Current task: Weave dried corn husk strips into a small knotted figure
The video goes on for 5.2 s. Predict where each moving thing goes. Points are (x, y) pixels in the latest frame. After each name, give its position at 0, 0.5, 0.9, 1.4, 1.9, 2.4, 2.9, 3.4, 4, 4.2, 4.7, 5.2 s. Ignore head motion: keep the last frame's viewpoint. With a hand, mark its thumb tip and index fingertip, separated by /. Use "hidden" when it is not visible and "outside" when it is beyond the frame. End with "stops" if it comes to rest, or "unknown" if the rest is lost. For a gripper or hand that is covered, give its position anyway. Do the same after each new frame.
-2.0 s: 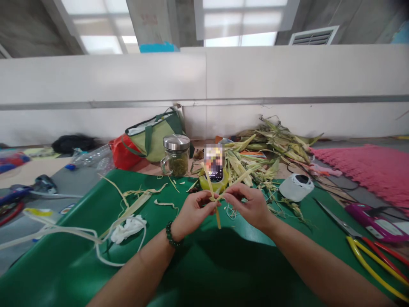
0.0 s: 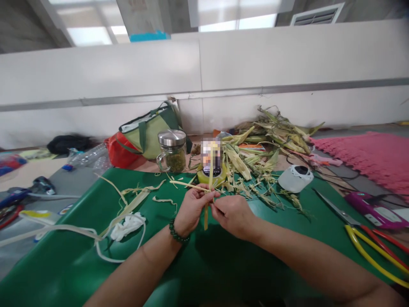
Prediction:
pale woven corn husk strips: (210, 193) (205, 190) (207, 190) (208, 195) (210, 197) (209, 197) (212, 196) (214, 196) (214, 200) (210, 195) (215, 202) (213, 203)
left hand: (219, 192)/(212, 190) (214, 188)/(207, 186) (212, 187)/(210, 189) (216, 193)/(212, 197) (215, 191)/(212, 197) (218, 196)/(214, 199) (221, 194)/(217, 199) (222, 195)/(220, 202) (221, 198)/(219, 203) (217, 191)/(215, 195) (231, 208)/(224, 219) (224, 196)/(218, 212)
right hand: (212, 203)/(219, 215) (212, 214)/(223, 228) (214, 204)/(226, 212) (216, 206)/(226, 216) (220, 206)/(230, 216) (219, 210)/(230, 218) (225, 202)/(240, 211) (222, 180)/(228, 192) (228, 171)/(235, 180) (237, 167)/(236, 167) (212, 200)/(215, 205) (216, 206)/(207, 207)

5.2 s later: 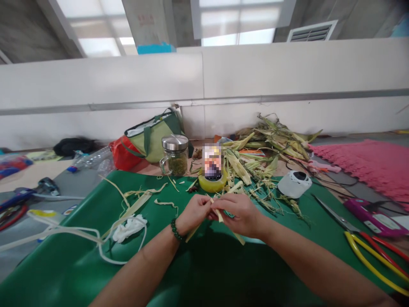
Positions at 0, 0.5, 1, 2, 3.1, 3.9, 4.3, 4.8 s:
pale woven corn husk strips: (214, 206) (211, 195) (208, 208) (210, 199) (211, 200) (212, 198) (213, 197) (210, 194)
left hand: (225, 199)/(219, 215) (218, 192)/(219, 193) (223, 206)/(222, 213) (218, 196)/(221, 196) (222, 198)/(226, 198) (223, 205)/(225, 192) (222, 199)/(224, 191) (219, 194)/(220, 190)
right hand: (217, 209)/(209, 209) (223, 199)/(221, 203) (210, 218)/(205, 201) (216, 198)/(214, 201) (214, 200)/(219, 207) (218, 196)/(219, 202) (218, 197)/(221, 204) (216, 196)/(220, 199)

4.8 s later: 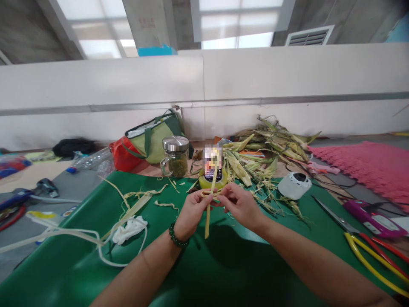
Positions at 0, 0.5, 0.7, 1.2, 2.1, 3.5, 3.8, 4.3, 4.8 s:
pale woven corn husk strips: (211, 194) (211, 195) (216, 197) (218, 202) (217, 202) (213, 200) (210, 194) (210, 195) (214, 195)
left hand: (220, 195)/(221, 191) (220, 196)/(221, 192) (222, 200)/(225, 197) (225, 204)/(226, 205) (229, 208)/(225, 215) (222, 203)/(220, 206) (215, 198)/(215, 197) (215, 199)/(214, 199) (219, 198)/(219, 200)
right hand: (217, 197)/(220, 200) (208, 217)/(204, 218) (214, 200)/(216, 204) (219, 194)/(229, 201) (223, 195)/(220, 196) (226, 197)/(214, 194) (225, 213)/(216, 217) (223, 214)/(213, 217) (220, 196)/(220, 201)

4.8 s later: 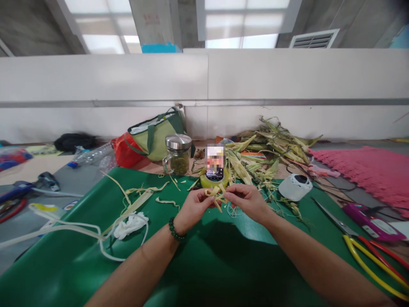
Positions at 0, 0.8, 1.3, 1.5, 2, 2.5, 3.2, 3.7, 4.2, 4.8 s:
pale woven corn husk strips: (216, 194) (217, 194) (217, 194) (218, 195) (218, 195) (218, 196) (226, 220) (218, 198) (217, 198) (222, 206)
left hand: (221, 197)/(221, 198) (222, 196)/(222, 199) (224, 197)/(223, 200) (224, 198)/(224, 201) (225, 199)/(224, 202) (226, 201)/(226, 203) (222, 227)/(227, 234) (229, 208)/(223, 211) (225, 211)/(225, 218) (228, 208)/(225, 214)
right hand: (222, 195)/(222, 200) (228, 195)/(223, 197) (225, 197)/(222, 200) (225, 196)/(222, 199) (225, 194)/(225, 199) (224, 193)/(226, 201) (220, 199)/(222, 205) (219, 217)/(217, 221) (218, 203)/(216, 200) (223, 203)/(222, 203)

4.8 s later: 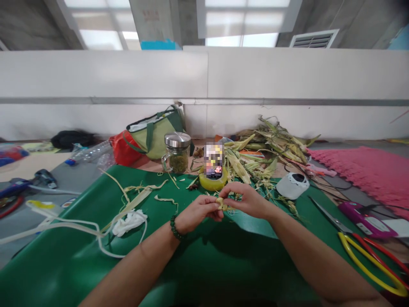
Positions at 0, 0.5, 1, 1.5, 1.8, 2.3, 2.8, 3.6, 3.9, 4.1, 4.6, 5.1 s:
pale woven corn husk strips: (220, 203) (220, 202) (227, 211) (227, 210) (232, 213) (221, 197) (223, 205) (220, 198) (222, 197) (221, 196) (219, 192) (221, 187)
left hand: (226, 205)/(224, 211) (224, 201)/(218, 202) (223, 212)/(221, 211) (222, 220)/(224, 228) (237, 219)/(235, 224) (229, 201)/(228, 204) (235, 212)/(228, 219) (222, 195)/(225, 197) (228, 200)/(226, 208) (222, 193)/(223, 198) (217, 187)/(218, 186) (216, 194)/(218, 189)
right hand: (222, 200)/(220, 200) (222, 199)/(221, 201) (224, 207)/(225, 211) (224, 199)/(224, 206) (225, 204)/(226, 211) (225, 192)/(230, 194) (225, 196)/(225, 203) (224, 199)/(223, 201) (221, 195)/(227, 199) (227, 188)/(229, 195) (229, 188)/(223, 180) (239, 180)/(238, 175)

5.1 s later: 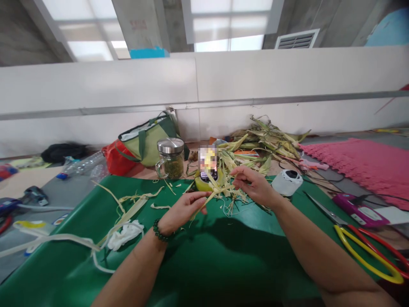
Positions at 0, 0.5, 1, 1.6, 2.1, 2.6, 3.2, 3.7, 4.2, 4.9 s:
pale woven corn husk strips: (216, 191) (210, 197) (218, 211) (221, 216) (215, 206) (209, 199) (207, 204) (207, 201) (209, 204) (209, 208)
left hand: (211, 198)/(213, 192) (215, 203)/(219, 202) (223, 209)/(214, 225) (226, 215)/(220, 228) (216, 211)/(213, 192) (219, 204)/(218, 200) (210, 192)/(211, 209) (217, 200)/(212, 204) (212, 194)/(214, 206) (219, 207)/(212, 217)
right hand: (233, 182)/(232, 177) (219, 199)/(219, 198) (218, 197)/(222, 204) (216, 212)/(220, 211) (221, 196)/(226, 201) (218, 193)/(223, 198) (215, 200)/(220, 204) (216, 200)/(219, 205) (218, 199)/(222, 205) (216, 208)/(225, 216)

